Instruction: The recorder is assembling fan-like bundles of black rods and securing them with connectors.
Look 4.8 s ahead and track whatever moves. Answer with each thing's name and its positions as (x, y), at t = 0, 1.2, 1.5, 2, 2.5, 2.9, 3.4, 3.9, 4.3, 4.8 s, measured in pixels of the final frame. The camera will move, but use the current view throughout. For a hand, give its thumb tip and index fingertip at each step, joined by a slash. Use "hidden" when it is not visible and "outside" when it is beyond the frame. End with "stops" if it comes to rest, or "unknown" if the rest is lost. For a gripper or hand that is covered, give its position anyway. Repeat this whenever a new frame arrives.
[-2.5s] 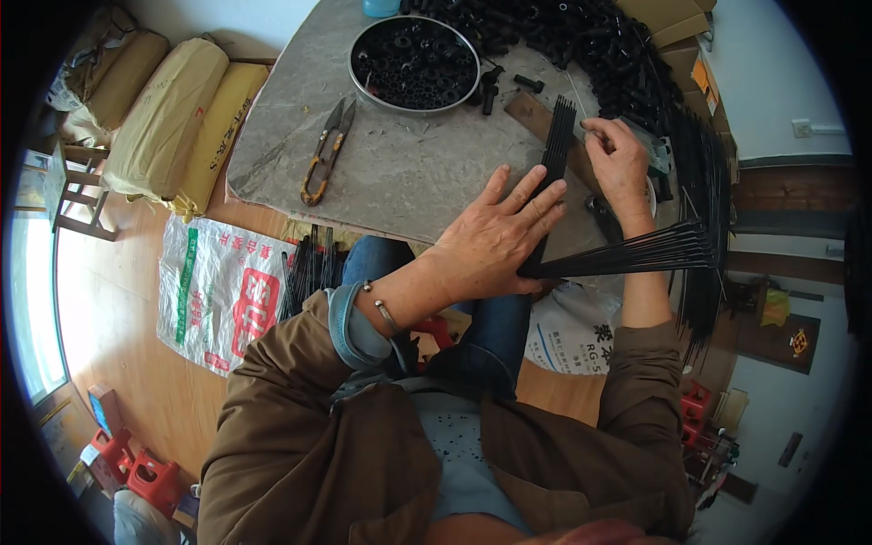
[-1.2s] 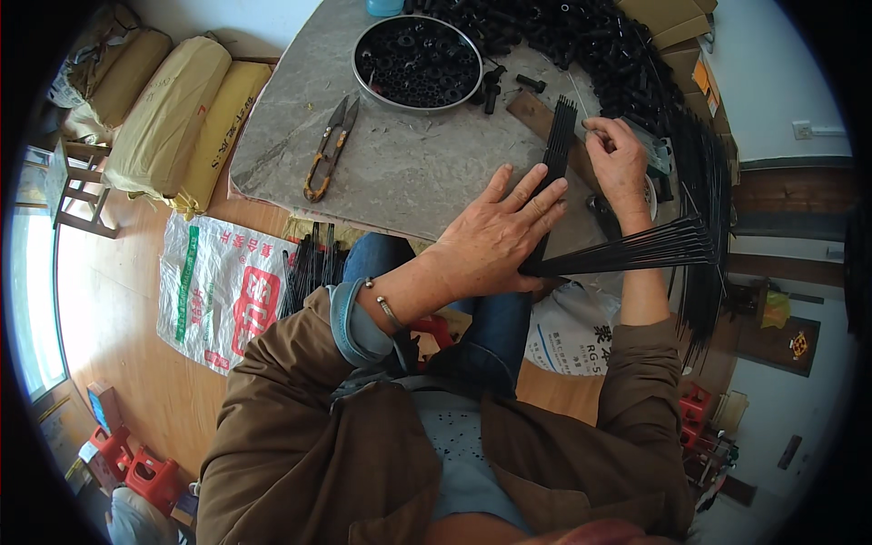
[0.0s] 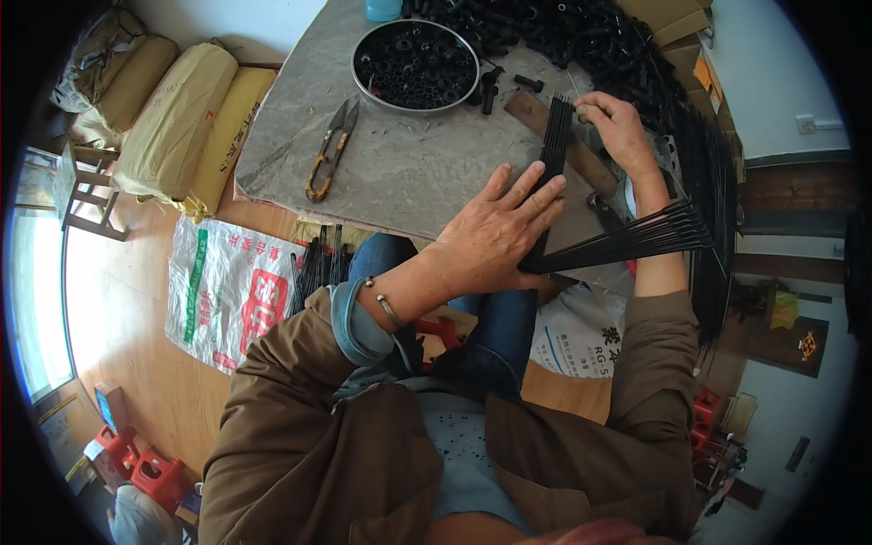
bundle of black rods: (556, 255) (552, 252) (552, 254) (550, 252) (549, 250) (550, 250) (548, 256) (547, 254) (547, 248) (543, 242)
left hand: (540, 282)/(562, 203) (539, 281)/(560, 199) (539, 282)/(561, 201) (539, 282)/(562, 200) (538, 280)/(561, 198) (536, 279)/(561, 198) (535, 285)/(563, 206) (528, 287)/(562, 209) (523, 289)/(558, 214) (520, 289)/(554, 209)

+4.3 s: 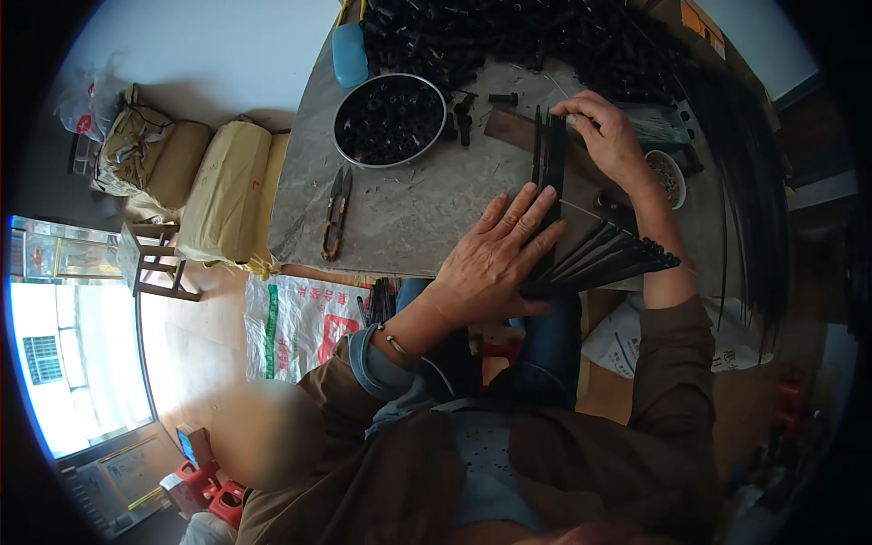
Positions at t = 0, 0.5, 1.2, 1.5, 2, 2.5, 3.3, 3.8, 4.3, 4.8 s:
left hand: (544, 307)/(562, 225) (541, 307)/(558, 221) (539, 308)/(559, 217) (536, 304)/(563, 220) (542, 305)/(561, 223) (544, 306)/(559, 218) (529, 317)/(556, 243) (533, 323)/(548, 244) (536, 321)/(560, 244) (537, 322)/(557, 243)
right hand: (575, 117)/(562, 110) (574, 116)/(562, 110) (576, 110)/(566, 105) (575, 112)/(563, 106) (573, 116)/(557, 110) (568, 109)/(557, 101) (643, 122)/(645, 121) (610, 100)/(608, 94) (581, 127)/(578, 122) (572, 126)/(571, 120)

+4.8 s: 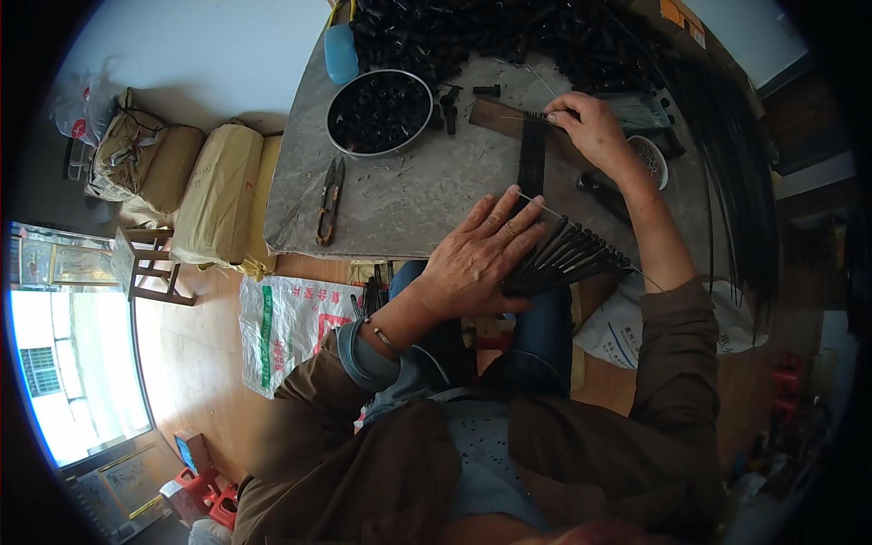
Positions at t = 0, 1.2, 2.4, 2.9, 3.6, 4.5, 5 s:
bundle of black rods: (549, 253) (551, 253) (388, 294) (506, 354) (573, 238) (524, 333) (556, 384)
thin metal wire: (525, 110) (525, 110) hidden hidden hidden (494, 270) (534, 296)
thin metal wire: (534, 120) (552, 125) hidden hidden hidden (504, 302) (542, 351)
left hand: (527, 302)/(543, 224) (528, 302)/(541, 224) (274, 45)/outside (474, 377)/(469, 364) (552, 282)/(556, 287) (517, 367)/(528, 363) (583, 371)/(591, 369)
right hand: (554, 115)/(553, 110) (576, 120)/(573, 117) (437, 381)/(418, 359) (502, 374)/(490, 366) (484, 329)/(472, 311) (479, 389)/(474, 378) (653, 271)/(604, 248)

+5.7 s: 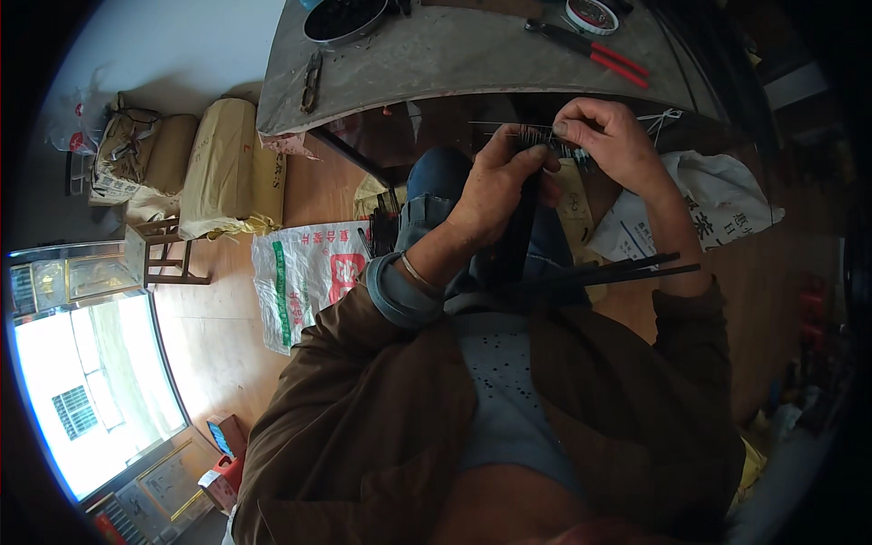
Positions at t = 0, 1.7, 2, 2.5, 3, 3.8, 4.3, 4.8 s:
bundle of black rods: (520, 232) (520, 193) (538, 178) (534, 178) (527, 178) (512, 197) (494, 223) (504, 224)
black plastic tube connector: hidden hidden hidden outside outside outside (440, 134) (448, 105)
left hand: (540, 149)/(543, 145) (501, 5)/(504, 9) outside outside outside outside (460, 142)/(474, 138) (477, 112)/(483, 106)
right hand: (557, 128)/(561, 133) (523, 162)/(505, 153) (537, 153)/(523, 146) (535, 145)/(522, 140) (529, 143)/(514, 141) (513, 143)/(496, 142) (489, 149)/(470, 160) (502, 158)/(484, 158)

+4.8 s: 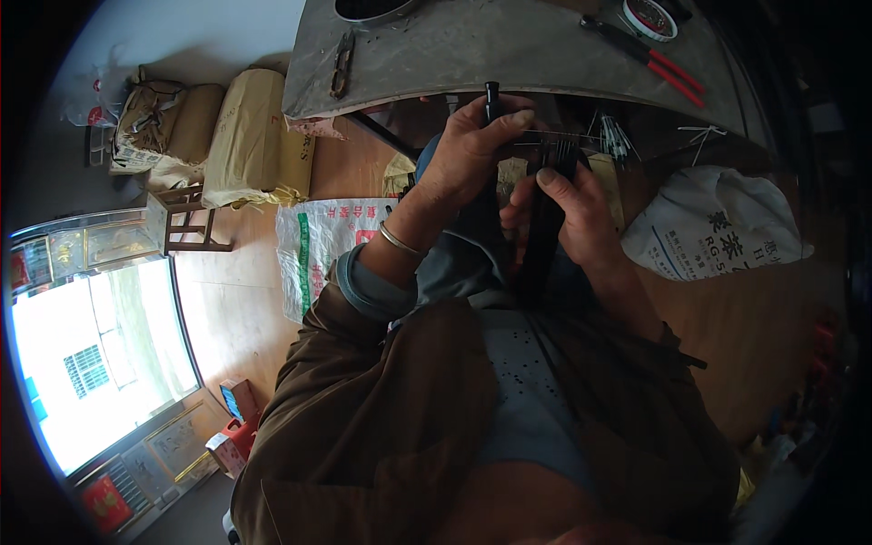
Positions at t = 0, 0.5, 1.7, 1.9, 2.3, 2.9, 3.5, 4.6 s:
black plastic tube connector: (492, 102) (489, 97) (485, 93) (487, 93) (479, 91) (494, 128) (484, 119) (486, 132)
left hand: (523, 114)/(530, 106) (521, 107)/(530, 97) (524, 103)/(528, 99) (524, 105)/(527, 102) (519, 105)/(523, 102) (532, 150)/(527, 138) (519, 144)/(522, 127) (520, 164)/(522, 143)
right hand: (546, 169)/(527, 164) (546, 169)/(526, 165) (544, 164)/(521, 169) (544, 164)/(521, 169) (533, 164)/(524, 164) (535, 166)/(521, 162) (527, 169)/(513, 150) (529, 187)/(513, 198)

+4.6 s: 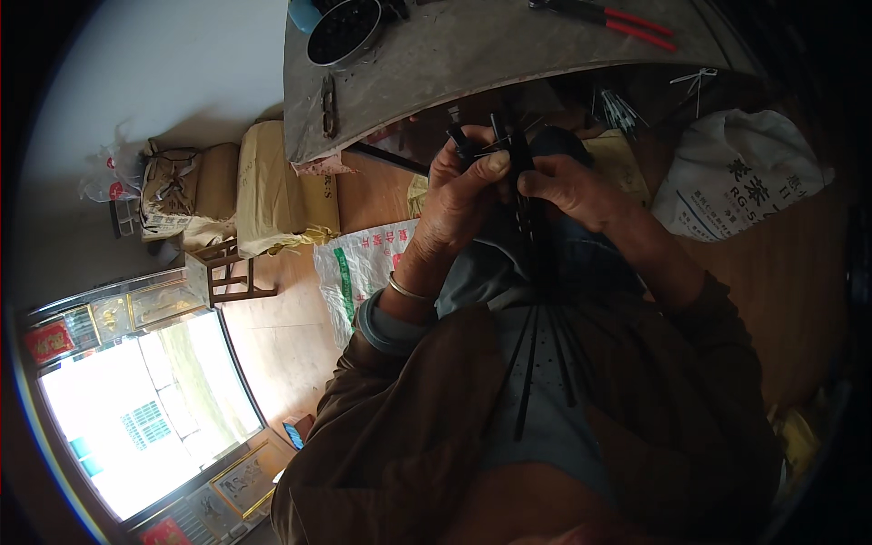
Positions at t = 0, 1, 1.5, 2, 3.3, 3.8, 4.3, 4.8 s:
bundle of black rods: (535, 238) (538, 239) (536, 238) (529, 251) (541, 229) (548, 229) (541, 227) (530, 205)
black plastic tube connector: (461, 136) (429, 123) (501, 74) (497, 78) (496, 98) (521, 100) (505, 95) (532, 64)
left hand: (499, 157)/(498, 137) (405, 90)/(464, 89) (500, 79)/(523, 89) (511, 90)/(512, 84) (515, 152)/(509, 123) (525, 158)/(530, 127) (511, 152)/(522, 119) (530, 137)/(514, 110)
right hand: (516, 177)/(511, 191) (517, 160)/(505, 145) (518, 162)/(513, 159) (516, 155)/(512, 151) (519, 159)/(516, 153) (541, 164)/(515, 161) (525, 158)/(504, 147) (528, 123)/(519, 111)

